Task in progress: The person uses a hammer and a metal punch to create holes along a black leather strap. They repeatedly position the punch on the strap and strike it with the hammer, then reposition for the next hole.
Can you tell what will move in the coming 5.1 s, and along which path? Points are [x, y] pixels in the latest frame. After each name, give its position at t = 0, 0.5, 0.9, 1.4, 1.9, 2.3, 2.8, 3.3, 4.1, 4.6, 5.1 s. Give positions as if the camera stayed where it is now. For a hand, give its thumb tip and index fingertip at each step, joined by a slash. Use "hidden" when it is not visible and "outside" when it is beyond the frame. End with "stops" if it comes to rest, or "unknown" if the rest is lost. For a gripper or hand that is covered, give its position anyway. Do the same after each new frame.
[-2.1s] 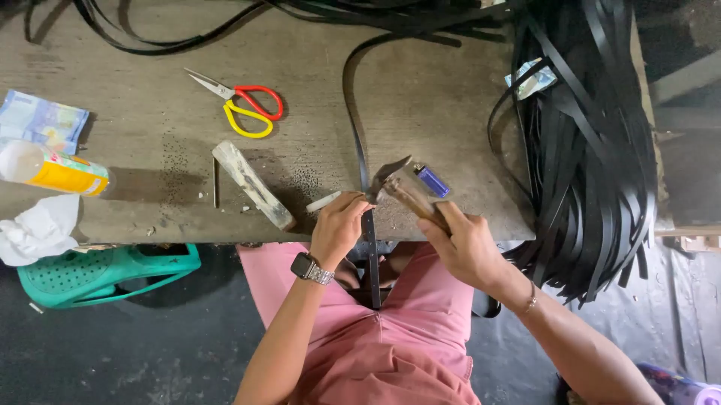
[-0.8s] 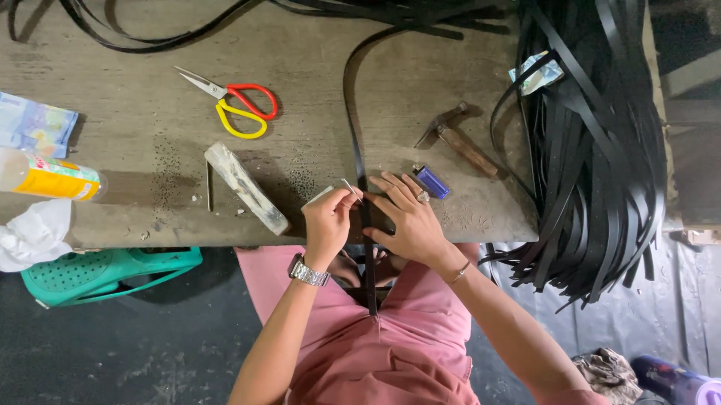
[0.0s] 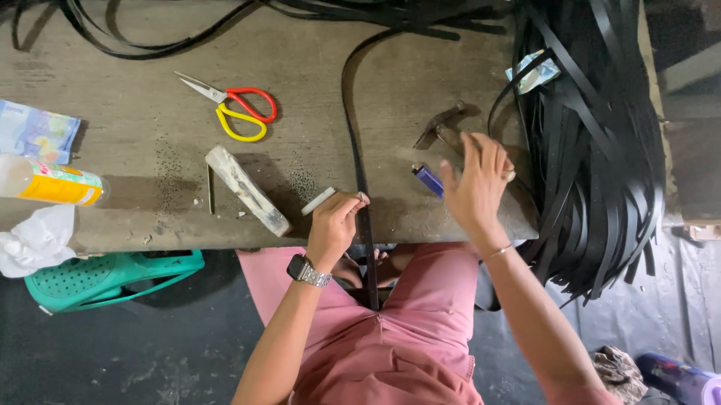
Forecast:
claw hammer with wooden handle: [453, 135] [419, 174] [420, 209] [450, 138] [454, 143] [454, 143] [454, 143] [454, 143] [412, 188] [397, 199] [461, 138]
thin metal hole punch: [363, 199] [367, 201] [367, 201] [366, 199] [346, 190] [346, 190] [352, 192] [360, 196] stops
left hand: [359, 198]/[371, 204] [363, 199]/[369, 204] [366, 198]/[369, 206] [362, 200]/[369, 205] [350, 191]/[358, 201] [348, 189]/[357, 197] [354, 196]/[362, 202] [356, 199]/[368, 205] stops
right hand: [447, 162]/[460, 138] [430, 196]/[442, 205] [426, 233]/[431, 219] [453, 160]/[466, 144] [360, 226]/[361, 194] [362, 237]/[364, 199] [363, 237]/[365, 197] [367, 231]/[373, 197] [416, 215]/[428, 205] [408, 224]/[411, 206] [461, 162]/[475, 145]

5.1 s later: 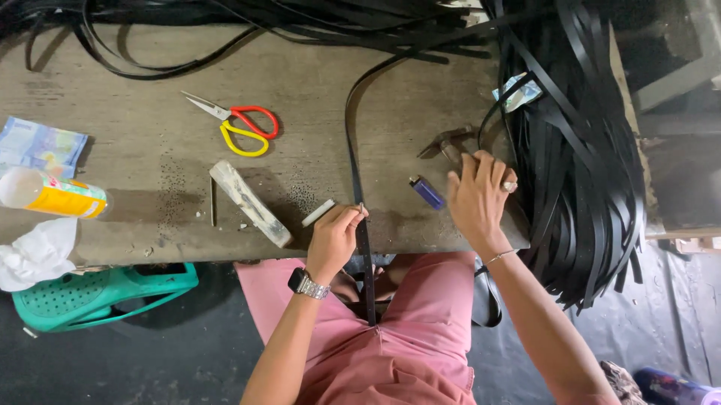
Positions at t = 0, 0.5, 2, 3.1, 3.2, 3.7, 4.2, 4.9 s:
claw hammer with wooden handle: [453, 152] [459, 159] [454, 153] [453, 157] [453, 157] [453, 157] [454, 162] [395, 209]
thin metal hole punch: [362, 210] [335, 196] [360, 207] [355, 203] [355, 203] [360, 206] stops
left hand: [361, 211]/[368, 215] [339, 197]/[348, 204] [356, 209]/[367, 213] [352, 207]/[361, 212] [351, 207]/[361, 212] [360, 207]/[366, 212] stops
right hand: [453, 175]/[465, 159] [359, 237]/[364, 207] [453, 179]/[471, 159] [452, 182]/[465, 165] [452, 183]/[465, 165] [453, 182]/[465, 166] [442, 175]/[460, 183] [397, 234]/[420, 235]

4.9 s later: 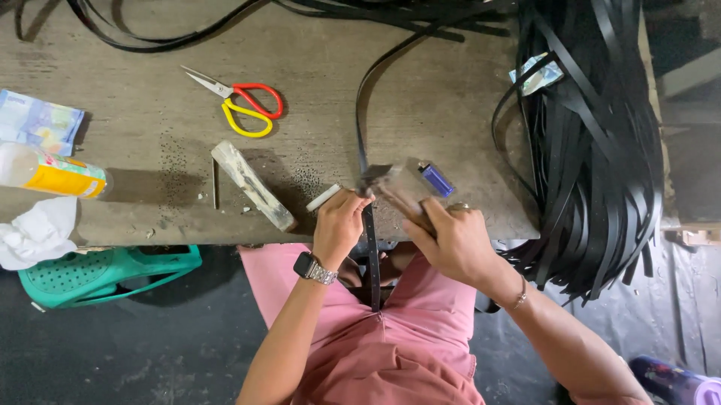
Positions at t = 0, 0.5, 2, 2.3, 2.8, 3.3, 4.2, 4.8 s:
claw hammer with wooden handle: [403, 198] [463, 141] [458, 144] stops
thin metal hole punch: [370, 197] [369, 195] [366, 193] [368, 191] [336, 184] [345, 190] [357, 192] [363, 193]
left hand: [365, 198]/[370, 202] [366, 197]/[372, 201] [366, 195]/[369, 200] [368, 195]/[371, 200] [340, 187]/[346, 188] [351, 193]/[353, 191] [362, 195]/[369, 199] [358, 196]/[371, 200]
right hand: [404, 224]/[428, 225] [461, 160]/[478, 157] [365, 221]/[379, 206] [375, 216]/[380, 207] [367, 223]/[370, 197] [364, 230]/[370, 202] [371, 231]/[371, 199] [435, 173]/[446, 153]

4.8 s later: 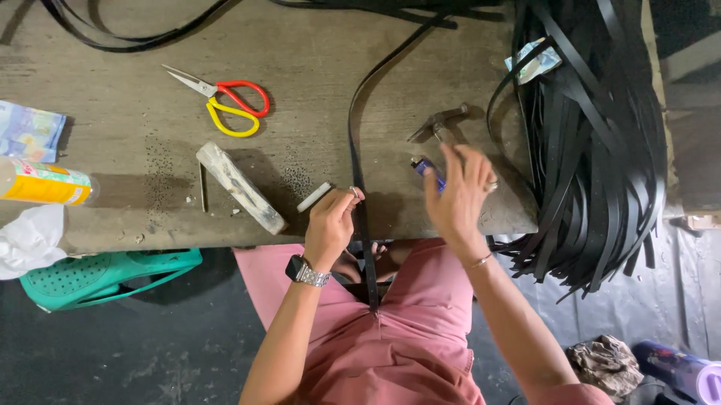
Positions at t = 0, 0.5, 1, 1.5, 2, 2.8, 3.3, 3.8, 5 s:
claw hammer with wooden handle: [446, 135] [446, 140] [403, 203] [401, 198] [444, 139] [455, 141] [455, 141] [455, 141] [388, 191]
thin metal hole punch: [355, 192] [355, 189] [364, 198] [364, 199] [362, 196] [342, 183] [343, 179] [351, 183] [361, 189]
left hand: [350, 196]/[363, 200] [347, 198]/[360, 202] [355, 198]/[364, 206] [353, 200]/[365, 205] [359, 199]/[366, 202] [345, 184]/[355, 191] [346, 182]/[354, 189] [345, 186]/[361, 193] [353, 191]/[363, 200]
right hand: [430, 169]/[440, 149] [448, 162]/[463, 149] [407, 228]/[419, 219] [414, 217]/[428, 228] [447, 163]/[457, 142] [360, 222]/[365, 193] [360, 220]/[368, 195] [363, 220]/[368, 193] [399, 219]/[414, 208]

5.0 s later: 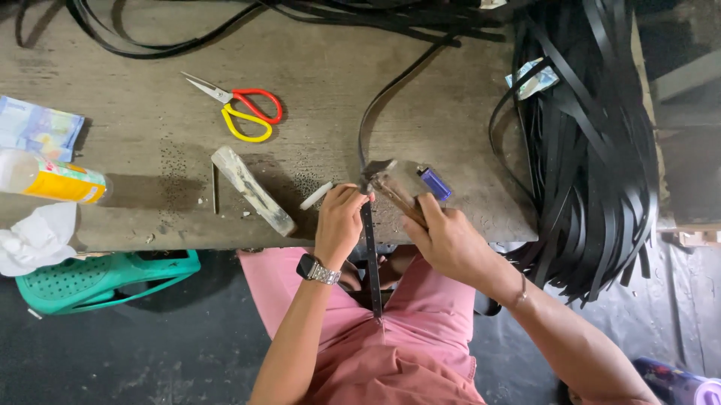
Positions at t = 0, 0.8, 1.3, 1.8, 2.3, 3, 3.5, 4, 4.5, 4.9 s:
claw hammer with wooden handle: [397, 195] [463, 150] stops
thin metal hole punch: [368, 194] [367, 195] [357, 263] [341, 267] [339, 268] [358, 268] [346, 255] [357, 247] [353, 244] [353, 179]
black leather strap: [362, 133] [362, 133] [366, 126] [354, 139] [346, 144] [393, 149] [398, 147] [412, 152] [411, 153] [403, 152]
left hand: [361, 195]/[370, 205] [370, 198]/[368, 199] [363, 269]/[367, 275] [347, 272]/[359, 271] [349, 273]/[359, 276] [383, 277]/[391, 282] [350, 259]/[358, 250] [359, 252]/[366, 245] [353, 247]/[359, 245] [348, 195]/[345, 194]
right hand: [406, 222]/[420, 212] [364, 230]/[371, 200] [361, 226]/[370, 191] [369, 227]/[378, 184] [386, 257]/[371, 246] [387, 247]/[384, 208] [401, 242]/[397, 207] [398, 259]/[398, 225] [407, 252]/[397, 229] [412, 247]/[402, 221]

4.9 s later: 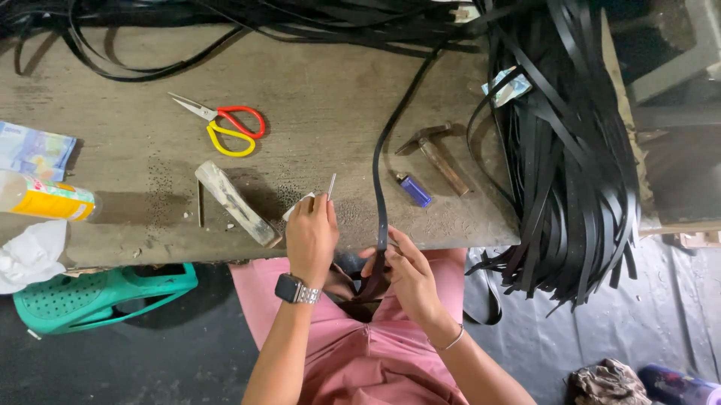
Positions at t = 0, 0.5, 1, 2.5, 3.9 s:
black leather strap: [376, 160] [377, 156] [477, 193] hidden hidden
black leather strap: [467, 133] [467, 133] [467, 133] [451, 156] [489, 184]
left hand: [329, 204]/[327, 204] [405, 218]/[403, 214] [427, 170]/[421, 171] [492, 216]/[508, 217] [471, 260]/[472, 262]
right hand: [390, 253]/[381, 228] [401, 231]/[385, 225] [611, 298]/[627, 319] [526, 224]/[527, 217] [487, 233]/[490, 257]

